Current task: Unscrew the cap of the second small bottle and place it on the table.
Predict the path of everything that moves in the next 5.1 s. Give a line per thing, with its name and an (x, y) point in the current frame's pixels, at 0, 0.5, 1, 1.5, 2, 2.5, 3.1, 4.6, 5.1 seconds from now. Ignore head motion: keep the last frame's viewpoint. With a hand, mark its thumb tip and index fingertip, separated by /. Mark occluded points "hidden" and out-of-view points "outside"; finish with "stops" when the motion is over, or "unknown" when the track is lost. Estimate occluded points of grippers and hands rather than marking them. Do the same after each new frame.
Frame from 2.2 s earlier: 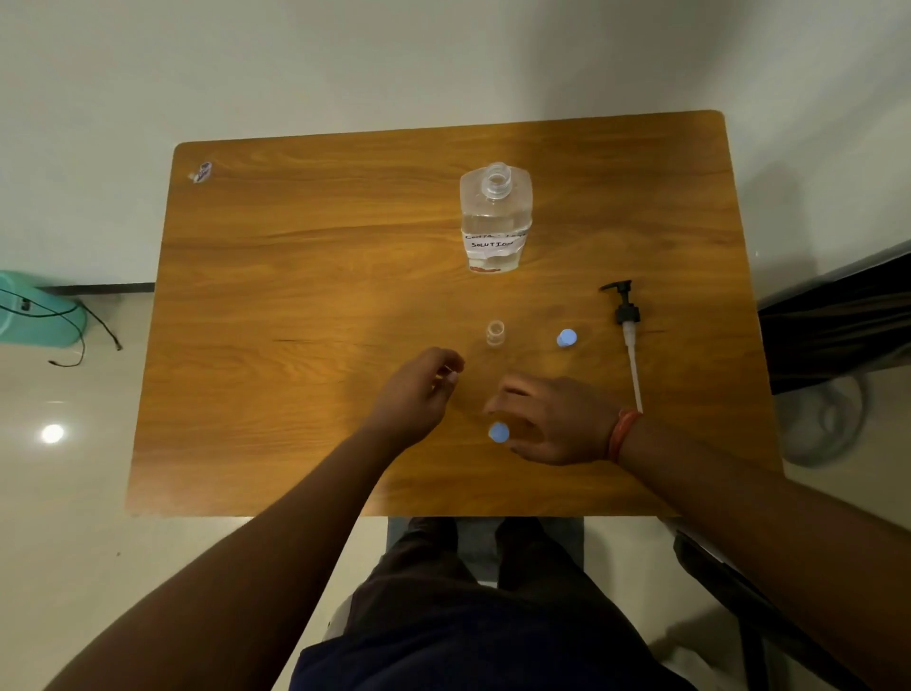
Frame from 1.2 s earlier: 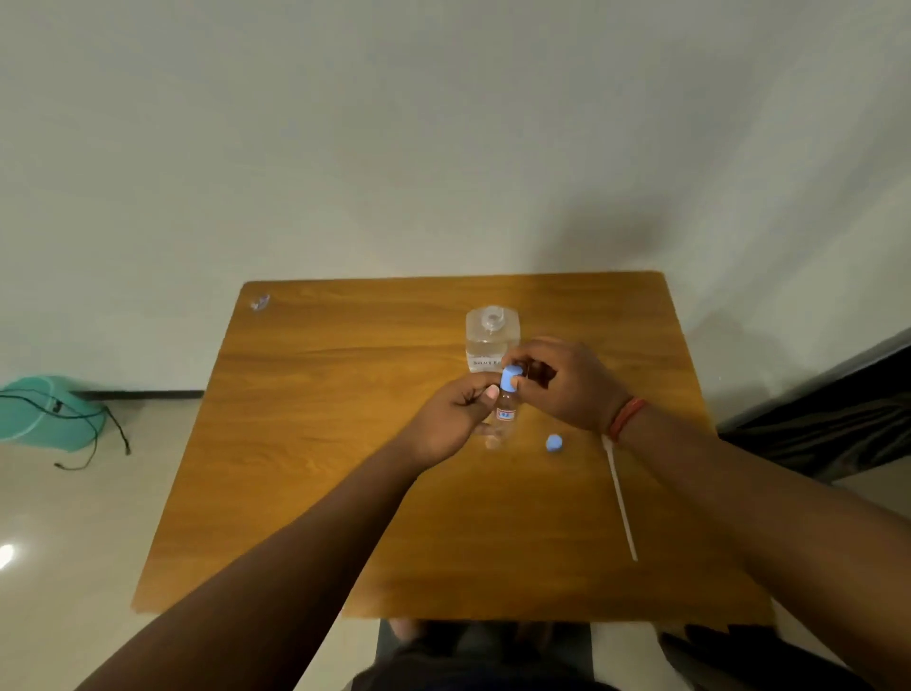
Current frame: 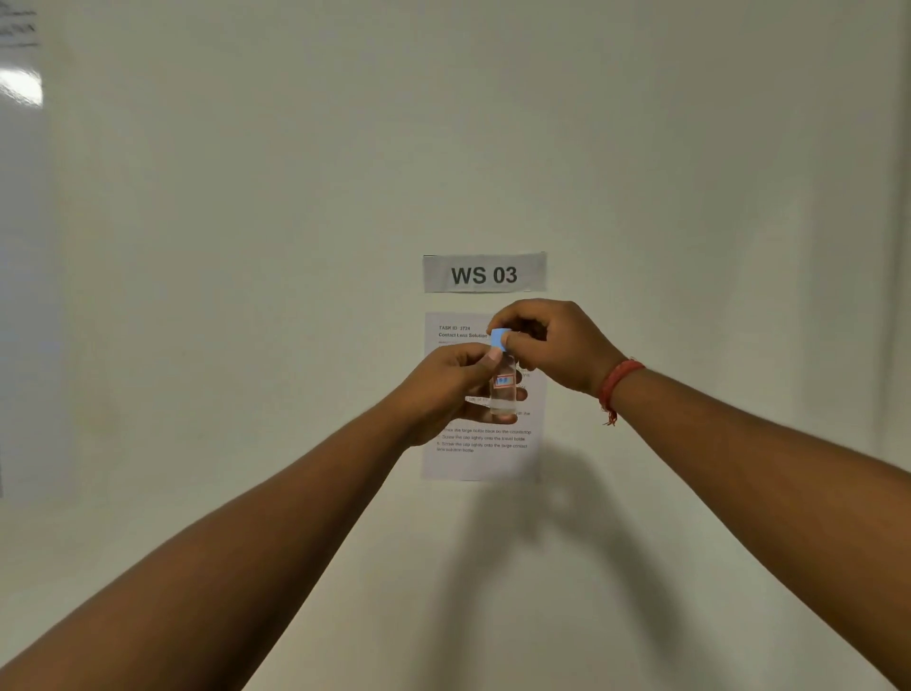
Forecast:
small blue cap: (500, 339) (506, 340) (508, 337) (505, 341) (500, 337) (498, 341) (499, 353) (501, 355) (501, 361)
right hand: (507, 335)/(493, 333) (495, 321)/(500, 331) (499, 314)/(498, 325) (495, 318)/(494, 329) (493, 315)/(503, 319) (495, 322)/(489, 324) (489, 331)/(490, 334) (487, 336)/(489, 340) (487, 342)/(491, 346)

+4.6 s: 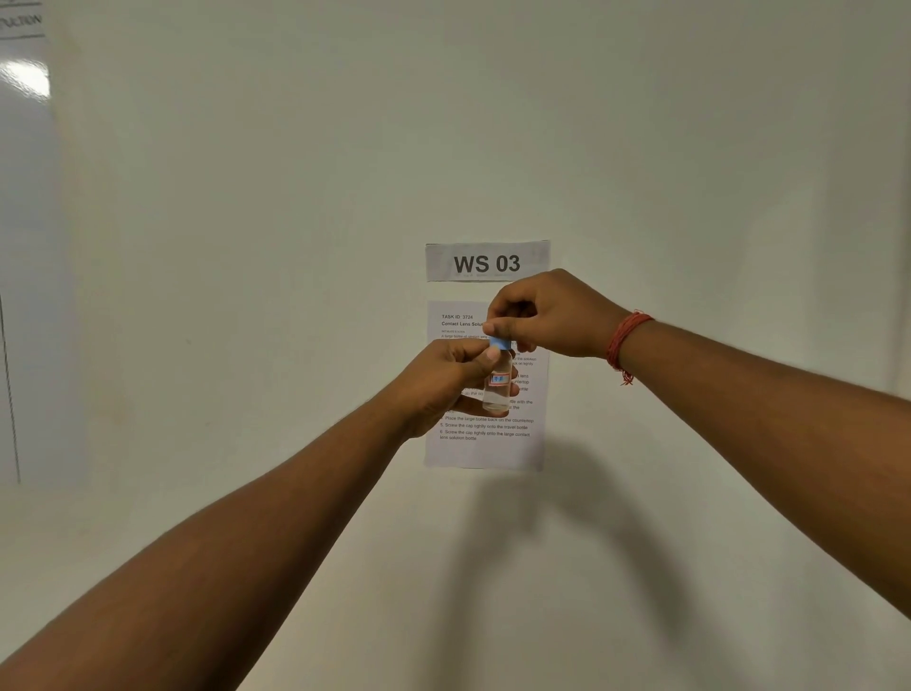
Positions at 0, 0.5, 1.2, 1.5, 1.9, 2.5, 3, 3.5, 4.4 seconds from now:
left hand: (497, 347)/(513, 361) (499, 353)/(514, 365) (500, 353)/(515, 367) (498, 353)/(513, 368) (500, 357)/(517, 367) (502, 358)/(518, 371) stops
right hand: (486, 323)/(488, 327) (486, 329)/(491, 333) (490, 330)/(490, 335) (485, 325)/(488, 328) (492, 333)/(488, 336) (495, 334)/(489, 337) (493, 338)/(493, 341) (489, 338)/(495, 339) (500, 345)/(494, 343)

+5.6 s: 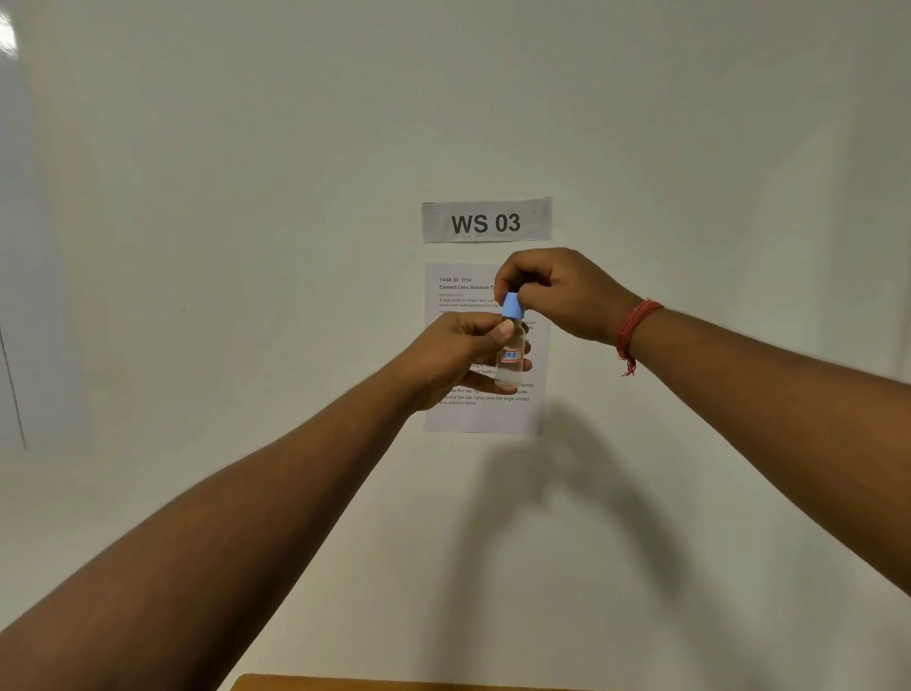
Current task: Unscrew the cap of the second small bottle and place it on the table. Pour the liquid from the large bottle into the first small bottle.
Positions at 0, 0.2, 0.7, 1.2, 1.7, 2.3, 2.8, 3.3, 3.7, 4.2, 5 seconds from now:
small clear bottle: (510, 355) (508, 361) (515, 493) outside outside outside outside stops
small blue cap: (511, 306) (516, 301) (546, 464) outside outside outside outside stops
left hand: (509, 323)/(526, 333) (507, 331)/(523, 343) (512, 478)/(521, 466) outside outside outside outside outside outside outside outside
right hand: (525, 294)/(501, 301) (530, 292)/(508, 296) (555, 463)/(539, 460) outside outside outside outside outside outside outside outside/(524, 667)

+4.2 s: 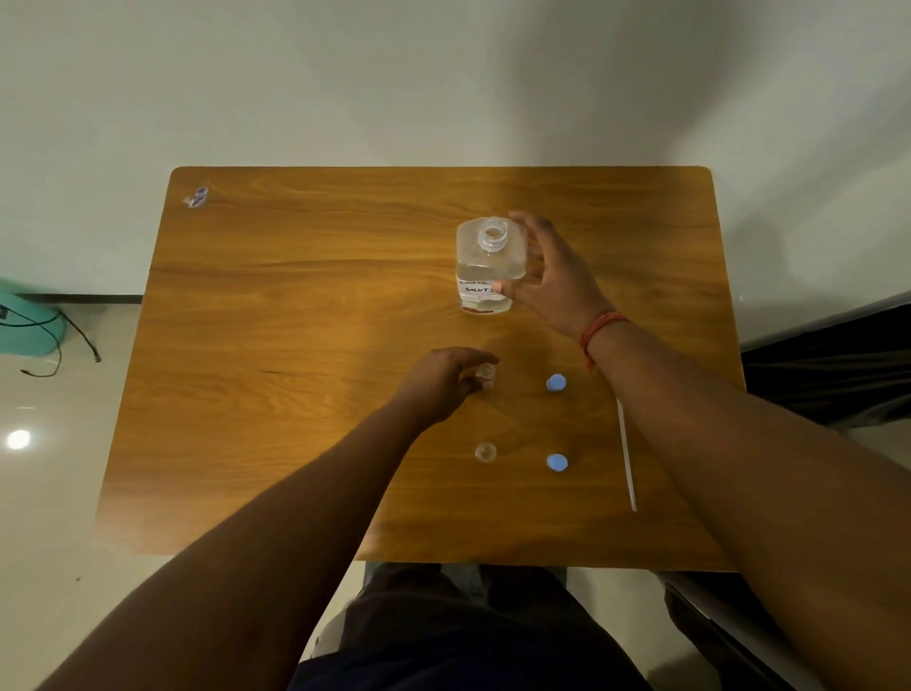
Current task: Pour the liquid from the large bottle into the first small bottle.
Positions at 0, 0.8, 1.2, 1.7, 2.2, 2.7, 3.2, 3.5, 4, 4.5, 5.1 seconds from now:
small clear bottle: (485, 376) (444, 271) outside hidden hidden hidden hidden hidden hidden hidden hidden
large clear labelled solution bottle: (490, 266) (532, 215) outside hidden hidden hidden hidden hidden hidden hidden hidden
left hand: (483, 383)/(496, 354) (447, 270)/(450, 267) outside unknown
right hand: (494, 287)/(512, 218) (538, 208)/(550, 130) outside unknown

